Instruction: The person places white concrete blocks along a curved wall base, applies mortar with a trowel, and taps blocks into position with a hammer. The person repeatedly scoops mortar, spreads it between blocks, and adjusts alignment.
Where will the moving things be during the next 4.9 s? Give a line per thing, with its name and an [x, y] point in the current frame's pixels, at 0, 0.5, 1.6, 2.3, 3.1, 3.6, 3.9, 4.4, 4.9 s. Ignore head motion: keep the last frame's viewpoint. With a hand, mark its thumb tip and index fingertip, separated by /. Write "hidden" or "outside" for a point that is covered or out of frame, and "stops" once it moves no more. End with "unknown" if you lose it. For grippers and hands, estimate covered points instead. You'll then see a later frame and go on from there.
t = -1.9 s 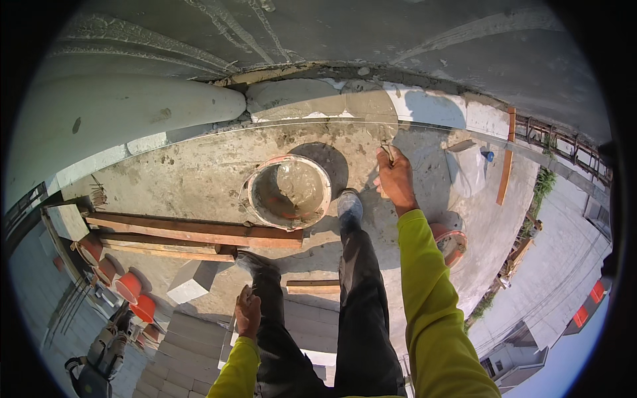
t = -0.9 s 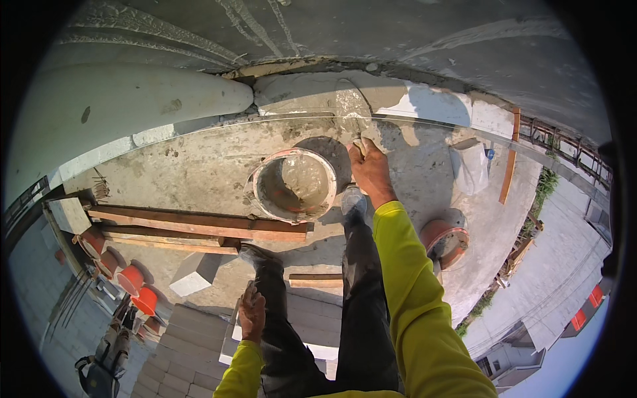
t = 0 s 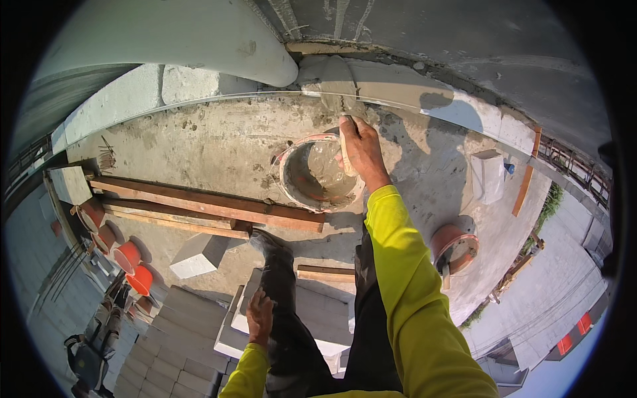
wooden-handled mortar trowel: [340, 102] [432, 126] [459, 169] [334, 184] stops
white cut concrete block: [198, 256] [198, 256] [198, 256] [198, 256] [241, 320] [412, 334] hidden [577, 186] [408, 64]
left hand: [269, 300]/[261, 290] [275, 298]/[267, 286] [301, 295]/[290, 280] [214, 270]/[201, 250] [182, 353]/[188, 323] [318, 351]/[348, 304] [503, 375]/[508, 351] [344, 330]/[340, 319] [391, 311]/[374, 306]
right hand: [339, 119]/[336, 125] [424, 149]/[426, 148] [446, 195]/[455, 184] [338, 248]/[339, 224] [214, 353]/[216, 289] outside/[480, 325] unknown

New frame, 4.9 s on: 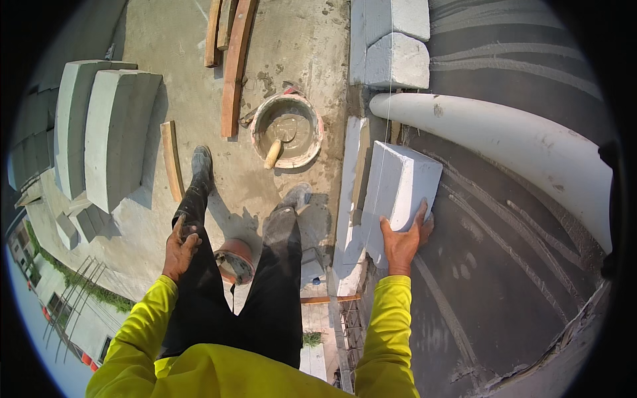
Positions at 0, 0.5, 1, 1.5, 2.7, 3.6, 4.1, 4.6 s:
white cut concrete block: [401, 197] [390, 174] stops
red claw hammer: [250, 116] [250, 116] [250, 116] [250, 116] hidden hidden hidden [287, 88]
left hand: [193, 235]/[182, 216] [206, 237]/[194, 218] [244, 230]/[232, 211] [354, 162]/[343, 160] [366, 142]/[361, 145] [360, 154]/[354, 157] [270, 80]/[267, 75] [243, 106]/[246, 108]
right hand: [384, 222]/[425, 200] [375, 194]/[414, 175] [372, 185]/[412, 166] [381, 180]/[412, 162] [381, 181]/[409, 162] [382, 185]/[409, 165] [380, 184]/[407, 165] [347, 235]/[376, 229]

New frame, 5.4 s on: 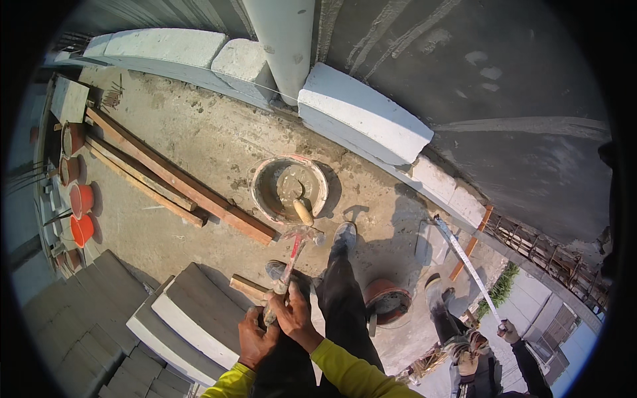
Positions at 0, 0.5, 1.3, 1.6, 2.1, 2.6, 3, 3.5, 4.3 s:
white cut concrete block: [363, 114] [369, 124] [351, 121] [350, 121] [356, 124] [353, 124] [355, 121] [353, 116] [353, 116]
red claw hammer: [289, 270] [408, 252] [439, 183] [443, 188] [381, 133] [378, 136] [374, 137] [364, 119] [366, 125]
left hand: [273, 321]/[268, 314] [321, 100]/[346, 71] [302, 103]/[324, 68] [303, 104]/[323, 69] [304, 92]/[329, 68] [301, 95]/[322, 70] [304, 95]/[330, 71] [283, 127]/[300, 106] [282, 128]/[303, 106]
right hand: [271, 296]/[278, 278] [385, 275]/[392, 269] [414, 186]/[415, 177] [410, 204]/[421, 191] [362, 189]/[374, 153] [361, 189]/[371, 149] [363, 192]/[372, 151] [359, 174]/[365, 134] [363, 178]/[368, 139]

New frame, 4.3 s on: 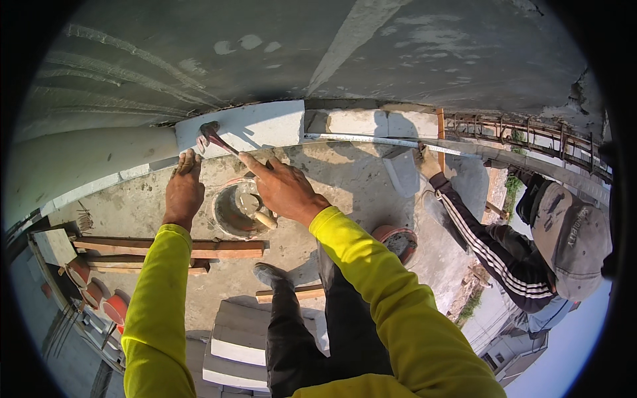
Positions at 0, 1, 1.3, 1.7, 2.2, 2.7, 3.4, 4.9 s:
red claw hammer: [232, 150] [236, 147] [230, 148] [240, 153] [240, 153] [231, 154] [238, 175] [270, 251]
left hand: [195, 182]/[197, 155] [195, 185]/[192, 157] [194, 181]/[192, 154] [193, 184]/[190, 157] [199, 186]/[194, 159] [199, 183]/[195, 160] [200, 180]/[200, 154] [274, 332]/[257, 322]
right hand: [264, 186]/[246, 154] [257, 156]/[249, 143] [246, 158]/[245, 145] [399, 191]/[397, 188] [428, 199]/[442, 180] [257, 175]/[256, 154] [258, 206]/[253, 177] [269, 227]/[271, 214]

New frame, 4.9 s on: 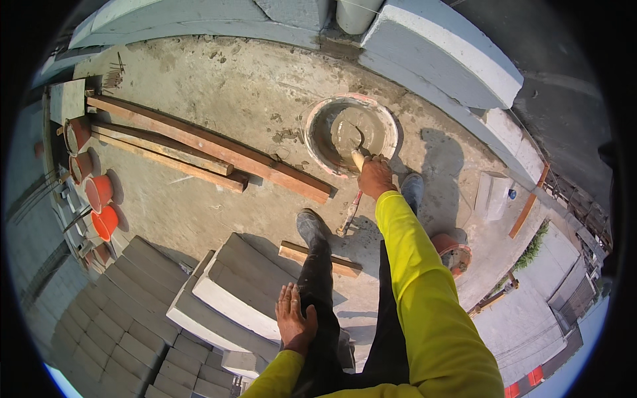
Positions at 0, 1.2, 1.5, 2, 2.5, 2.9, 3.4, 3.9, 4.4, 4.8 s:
wooden-handled mortar trowel: [353, 146] [394, 154] [395, 167] [367, 169] [361, 132] [383, 111] [381, 125] [390, 118] [381, 171] [375, 175]
mortar-coated orange bucket: [350, 135] [373, 138] [373, 146] [366, 145] [366, 137] [373, 135] [373, 134] [377, 137] [373, 140] [371, 140]
left hand: [310, 307]/[294, 285] [347, 150]/[341, 141] [344, 159]/[338, 146] [327, 160]/[324, 155] [330, 151]/[329, 148] [344, 147]/[339, 140] [340, 145]/[338, 140] [348, 149]/[344, 142] [340, 152]/[337, 149] [335, 152]/[332, 147]
right hand: [359, 174]/[366, 161] [428, 176]/[416, 155] [411, 194]/[406, 174] [376, 191]/[374, 183] [377, 158]/[366, 142] [417, 140]/[399, 119] [387, 160]/[383, 137] [417, 154]/[403, 129] [390, 206]/[388, 181] [391, 213]/[384, 188]

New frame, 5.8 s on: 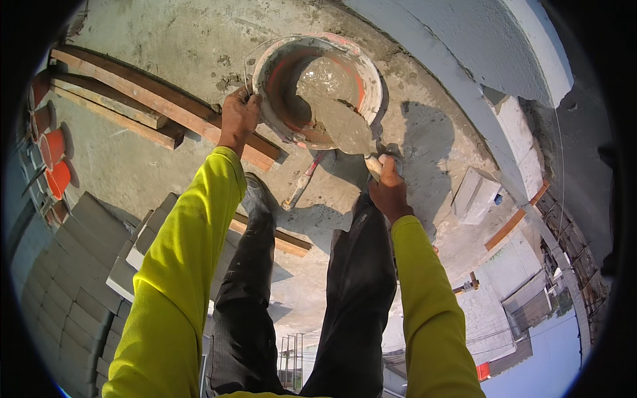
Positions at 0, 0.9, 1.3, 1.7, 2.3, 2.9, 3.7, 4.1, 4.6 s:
wooden-handled mortar trowel: [352, 137] [355, 133] [422, 159] [380, 119] [388, 131] [462, 66] [431, 60] outside outside
mortar-coated orange bucket: [317, 92] [313, 92] [315, 91] [331, 100] [329, 97] [312, 92] stops
left hand: [257, 94]/[263, 90] [249, 92]/[256, 87] [251, 85]/[261, 81] [270, 84]/[274, 83] [267, 82]/[272, 78] [250, 90]/[259, 88] [259, 86]/[265, 83] [237, 102]/[226, 88] [233, 106]/[227, 93]
right hand: [375, 177]/[381, 158] [370, 175]/[369, 172] [416, 198]/[424, 185] [412, 164]/[411, 147] [404, 176]/[413, 157] [448, 102]/[462, 94] [433, 95]/[446, 79] [348, 15]/outside [278, 1]/outside

